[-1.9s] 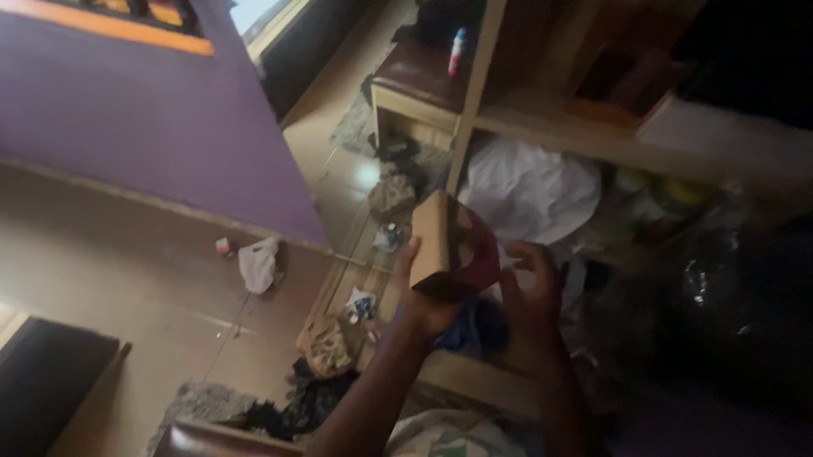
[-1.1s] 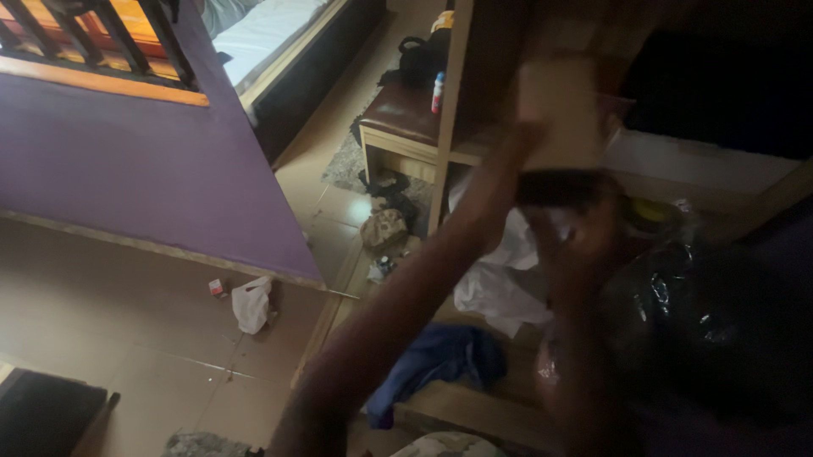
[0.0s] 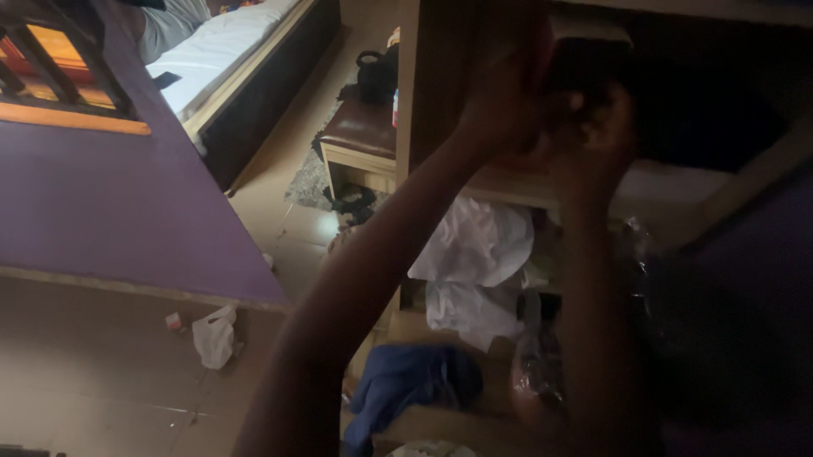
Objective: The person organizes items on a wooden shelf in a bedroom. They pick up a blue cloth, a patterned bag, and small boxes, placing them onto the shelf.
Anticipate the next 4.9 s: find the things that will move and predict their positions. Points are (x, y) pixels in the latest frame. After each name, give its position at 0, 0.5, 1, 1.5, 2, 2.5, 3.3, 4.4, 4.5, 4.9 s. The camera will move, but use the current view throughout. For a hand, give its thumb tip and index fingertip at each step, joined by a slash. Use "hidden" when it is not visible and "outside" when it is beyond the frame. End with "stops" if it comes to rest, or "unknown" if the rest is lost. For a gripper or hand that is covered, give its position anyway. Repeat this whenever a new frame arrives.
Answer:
maroon and tan box: (578, 61) (562, 77) (583, 78) (558, 76) (523, 85) (571, 71) (581, 71) (571, 75) (574, 76) (551, 107)
left hand: (576, 102)/(539, 71) (530, 86)/(537, 45) (535, 74)/(517, 50) (557, 83)/(524, 38) (503, 111)/(510, 66) (516, 77)/(520, 25) (534, 57)/(533, 52) (537, 72)/(524, 63) (538, 74)/(523, 66) (474, 229)/(464, 212)
right hand: (553, 109)/(602, 81) (555, 126)/(641, 90) (608, 101)/(634, 68) (578, 127)/(620, 96) (490, 157)/(564, 90) (540, 102)/(627, 51) (618, 72)/(662, 26) (630, 54)/(639, 46) (637, 52)/(644, 44) (498, 227)/(500, 220)

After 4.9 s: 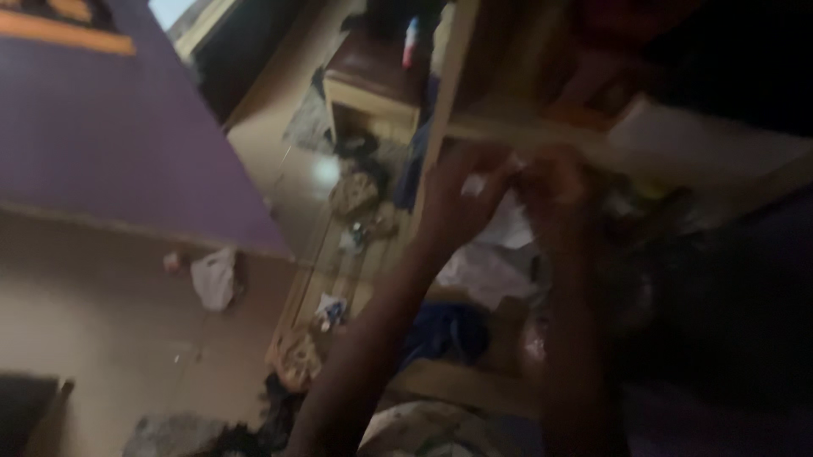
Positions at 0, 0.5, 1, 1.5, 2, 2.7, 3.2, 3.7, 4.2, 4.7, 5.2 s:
blue cloth: (445, 334) (445, 334) (353, 342) (278, 376) (276, 385) (324, 395) (337, 398) (320, 377) (233, 305) (170, 375) (196, 358)
beige patterned bag with red zip trim: (297, 358) (297, 358) (297, 358) (297, 358) (297, 358) (319, 386) (330, 387) (310, 374) (284, 305) (249, 274) (266, 291)
left hand: (506, 175)/(497, 154) (383, 296)/(379, 296) (314, 345)/(308, 345) (354, 415)/(341, 392) (330, 439)/(337, 432) (338, 420)/(327, 433) (341, 411)/(337, 421) (332, 413)/(326, 409) (308, 350)/(305, 349) (244, 313)/(250, 321) (229, 321)/(239, 320)
right hand: (529, 173)/(530, 164) (432, 329)/(433, 295) (405, 352)/(415, 335) (358, 413)/(347, 376) (336, 426)/(344, 395) (356, 413)/(375, 392) (359, 417)/(378, 397) (339, 409)/(357, 390) (300, 322)/(317, 300) (258, 302)/(265, 268) (268, 240)/(280, 209)

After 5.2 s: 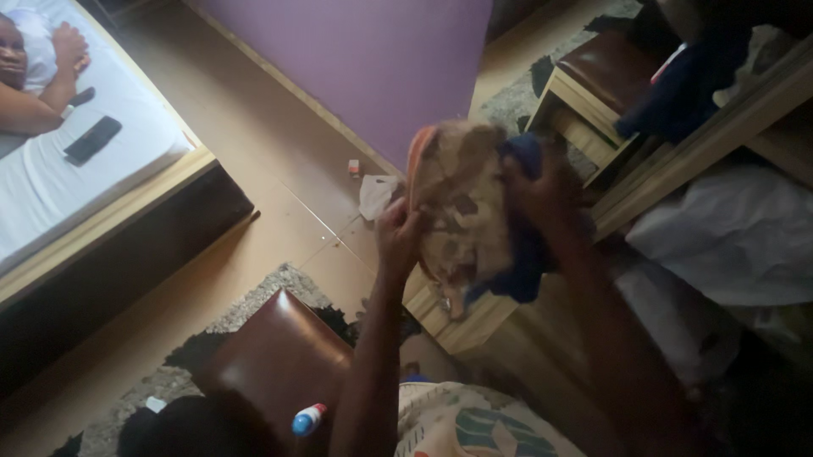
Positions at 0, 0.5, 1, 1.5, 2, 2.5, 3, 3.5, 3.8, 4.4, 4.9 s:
blue cloth: (523, 228) (493, 257) (493, 251) (561, 226) (527, 234) (545, 325) (535, 352) stops
beige patterned bag with red zip trim: (457, 209) (452, 219) (452, 225) (484, 241) (461, 218) (475, 210) (510, 230) (577, 238) (660, 244) outside outside
left hand: (420, 213)/(426, 218) (435, 224)/(436, 224) (436, 221)/(437, 226) (440, 236)/(439, 242) (418, 216)/(414, 233) (417, 213)/(427, 203) (460, 226)/(462, 231) (530, 238)/(521, 248) (640, 294)/(611, 204) outside outside
right hand: (504, 165)/(531, 142) (461, 194)/(489, 167) (448, 204)/(473, 179) (564, 153)/(564, 148) (519, 199)/(552, 183) (568, 266)/(602, 257) (591, 276)/(595, 256) (618, 279)/(617, 246) (702, 312)/(717, 277) outside outside

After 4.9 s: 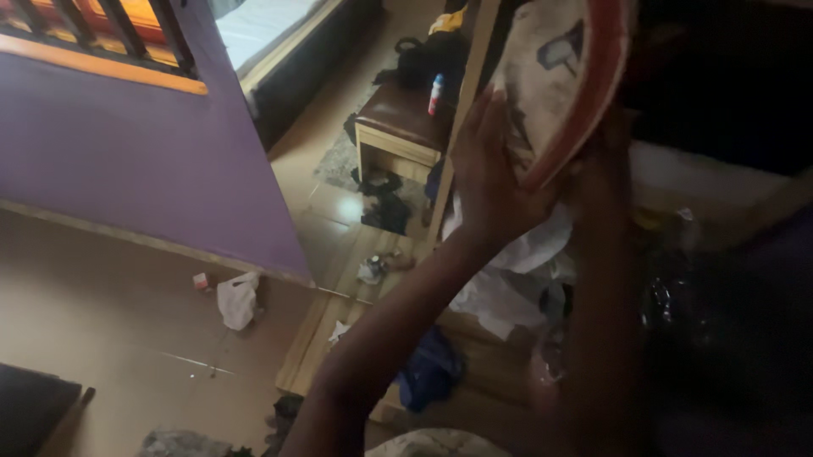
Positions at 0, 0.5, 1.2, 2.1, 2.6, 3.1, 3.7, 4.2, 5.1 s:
beige patterned bag with red zip trim: (565, 79) (551, 74) (562, 76) (581, 85) (566, 91) (570, 84) (568, 61) (569, 73) (504, 133)
left hand: (572, 160)/(496, 96) (588, 150)/(491, 81) (597, 134)/(531, 59) (605, 78)/outside (623, 89)/(575, 15) (606, 89)/(583, 20) (630, 97)/(599, 16) (636, 82)/outside (372, 229)/(333, 215)
right hand: (590, 107)/(622, 72) (562, 84)/(605, 43) (511, 184)/(563, 138) (496, 181)/(546, 143) (494, 177)/(558, 142) (493, 173)/(551, 141) (486, 180)/(538, 139) (498, 174)/(556, 130) (415, 291)/(419, 277)

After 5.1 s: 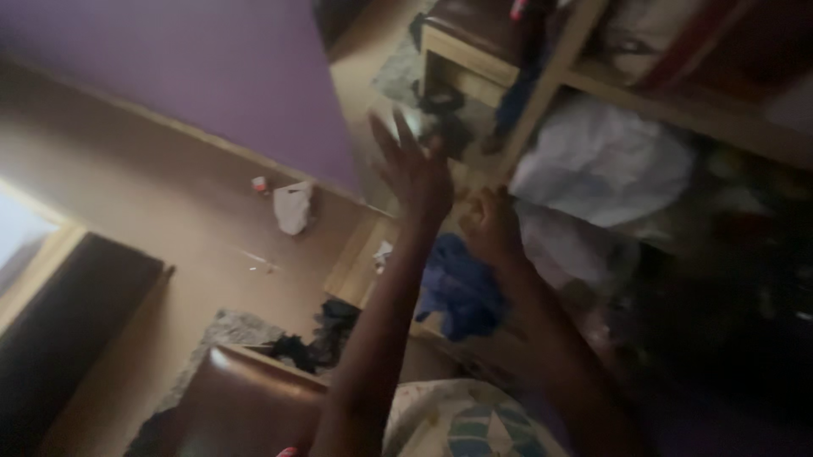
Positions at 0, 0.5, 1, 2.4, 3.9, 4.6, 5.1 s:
blue cloth: (459, 289) (445, 290) (402, 308) (373, 348) (362, 342) (382, 293) (371, 297)
small clear glass bottle: hidden hidden hidden (400, 328) (356, 321) (357, 272) (354, 272)
left hand: (438, 138)/(396, 110) (389, 245)/(376, 227) (378, 296)/(369, 295) (369, 341)/(368, 347) (348, 321)/(357, 322) (338, 270)/(360, 264) (355, 267)/(376, 253)
right hand: (465, 217)/(474, 204) (437, 290)/(454, 249) (389, 310)/(400, 273) (400, 329)/(413, 326) (355, 324)/(360, 309) (376, 291)/(385, 266) (352, 268)/(365, 244)

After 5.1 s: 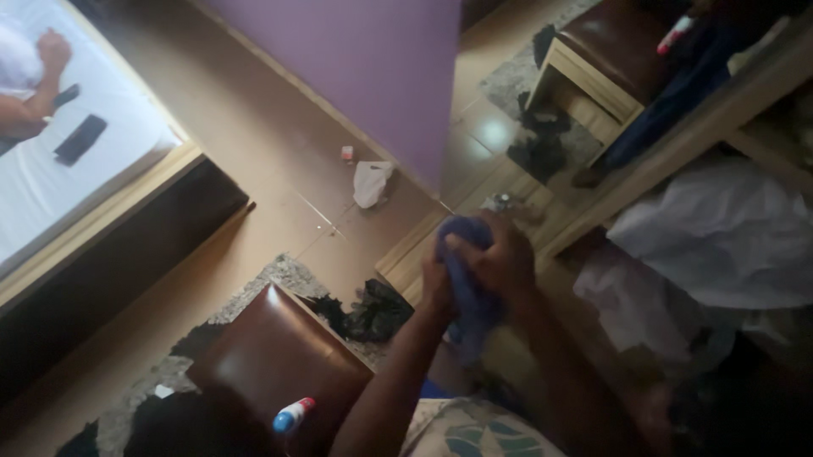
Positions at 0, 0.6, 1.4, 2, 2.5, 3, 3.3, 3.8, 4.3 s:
blue cloth: (469, 279) (459, 316) (462, 306) (511, 310) (563, 350) (581, 400) stops
small clear glass bottle: (439, 246) (444, 242) (422, 217) (478, 232) (555, 291) (622, 289) (757, 330) outside outside
left hand: (441, 241)/(469, 236) (436, 240)/(455, 226) (425, 218)/(429, 199) (492, 251)/(482, 214) (560, 323)/(571, 263) (627, 307)/(624, 268) (753, 353)/(778, 288) outside outside
right hand: (451, 239)/(472, 218) (473, 215)/(458, 213) (447, 253)/(468, 232) (512, 233)/(547, 205) (592, 270)/(622, 259) (610, 321)/(653, 288) (710, 341)/(795, 326) outside outside

